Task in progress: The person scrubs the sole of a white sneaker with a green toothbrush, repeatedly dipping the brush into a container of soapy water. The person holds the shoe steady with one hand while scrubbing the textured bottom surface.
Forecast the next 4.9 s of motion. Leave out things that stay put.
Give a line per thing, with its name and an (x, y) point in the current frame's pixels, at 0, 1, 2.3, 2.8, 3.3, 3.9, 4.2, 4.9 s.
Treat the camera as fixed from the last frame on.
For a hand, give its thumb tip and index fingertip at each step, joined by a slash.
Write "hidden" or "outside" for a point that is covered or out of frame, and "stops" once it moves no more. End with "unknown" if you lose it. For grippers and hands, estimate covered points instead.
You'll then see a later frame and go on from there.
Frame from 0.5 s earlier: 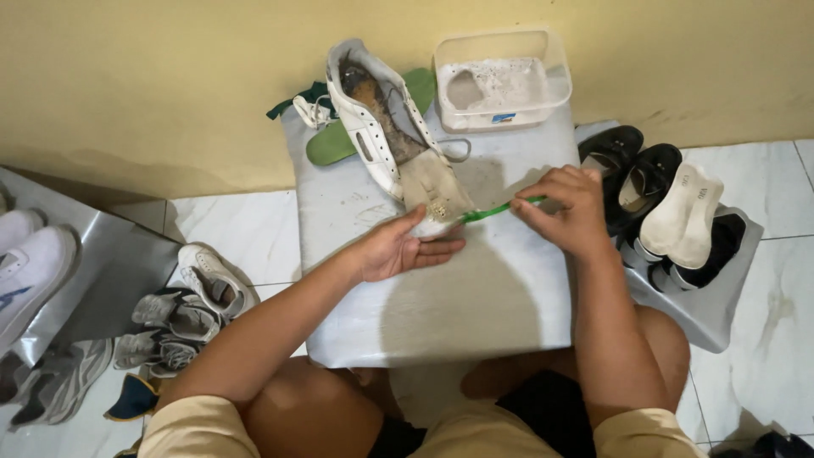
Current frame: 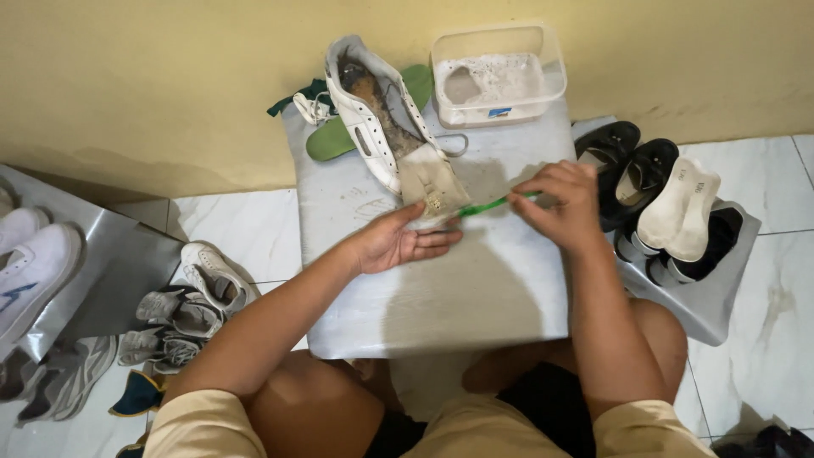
green toothbrush: (496, 204) (478, 212) (481, 83) (470, 109) (476, 107) (479, 103) (481, 99) (483, 112)
right hand: (503, 194)/(513, 193) (488, 203)/(495, 199) (517, 94)/(493, 83) (500, 124)/(485, 110) (498, 104)/(492, 99) (517, 109)/(509, 117) (512, 108)/(502, 111) (521, 130)/(499, 121)

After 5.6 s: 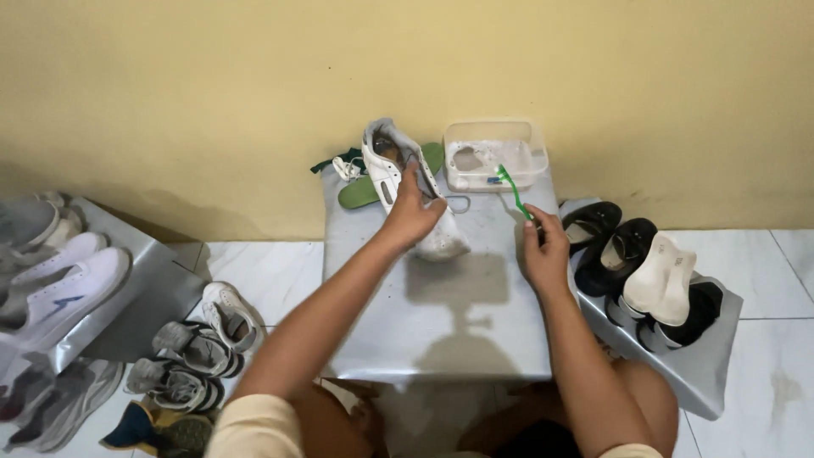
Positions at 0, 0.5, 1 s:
white unlaced sneaker: (403, 186) (400, 192) (402, 213)
green toothbrush: (518, 198) (529, 203) (518, 216)
left hand: (444, 207)/(413, 164) (423, 178)/(405, 151) (381, 218)/(388, 204)

